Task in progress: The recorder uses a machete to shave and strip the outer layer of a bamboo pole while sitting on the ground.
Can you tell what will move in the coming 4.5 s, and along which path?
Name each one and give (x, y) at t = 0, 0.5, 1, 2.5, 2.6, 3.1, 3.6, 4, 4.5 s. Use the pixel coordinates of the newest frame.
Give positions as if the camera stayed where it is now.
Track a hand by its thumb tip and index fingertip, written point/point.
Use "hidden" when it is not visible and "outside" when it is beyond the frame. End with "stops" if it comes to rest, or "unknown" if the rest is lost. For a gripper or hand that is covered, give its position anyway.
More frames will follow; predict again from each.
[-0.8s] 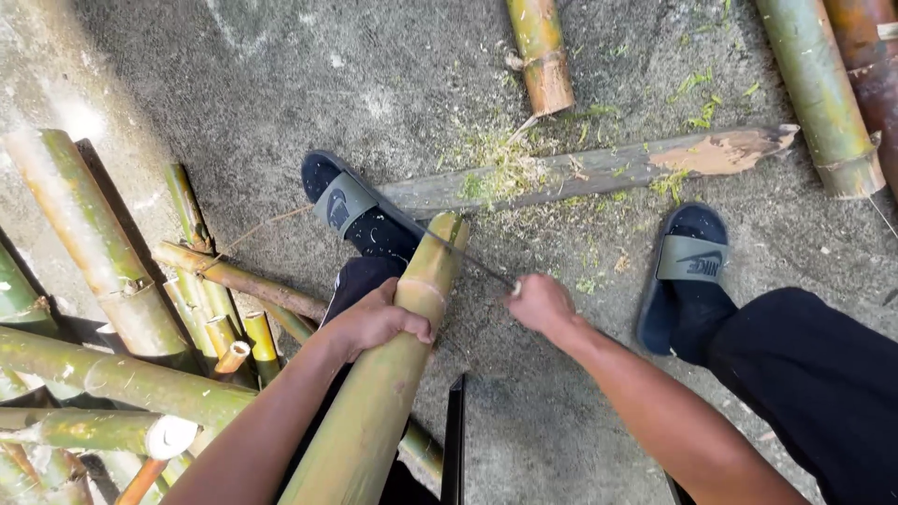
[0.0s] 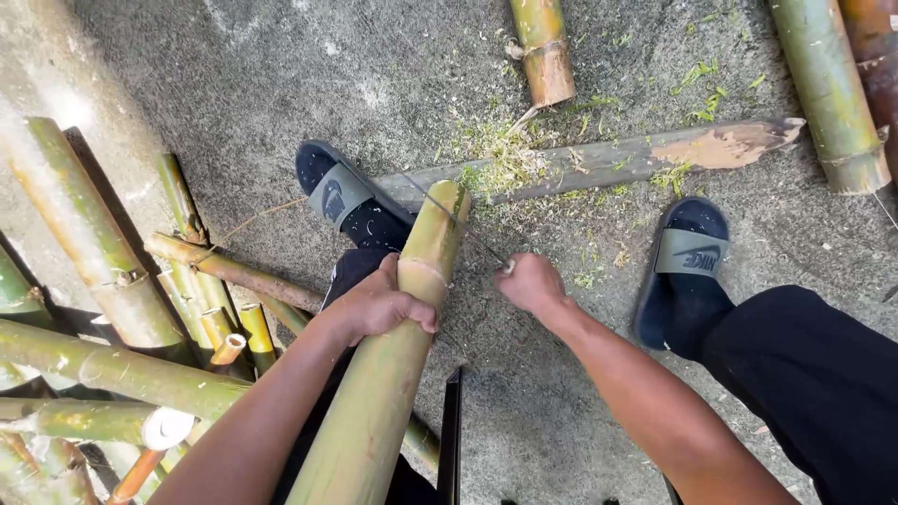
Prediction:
machete: (456, 223) (444, 228) (433, 247) (457, 213) (435, 247) (463, 209) (449, 221) (458, 208) (461, 210)

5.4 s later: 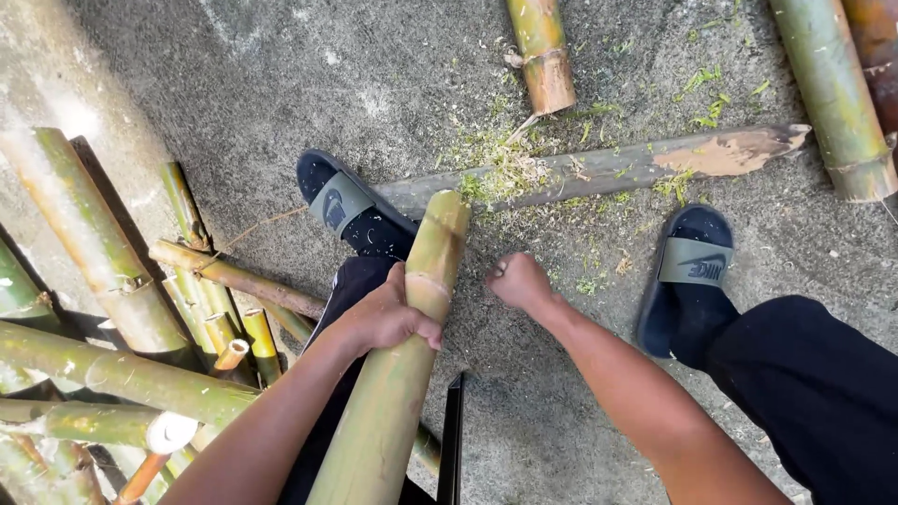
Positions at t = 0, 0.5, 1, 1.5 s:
machete: (443, 231) (448, 231) (470, 215) (460, 205)
right hand: (485, 284)/(499, 292) (500, 276)/(507, 284) (508, 276)/(516, 283) (500, 266)/(510, 274)

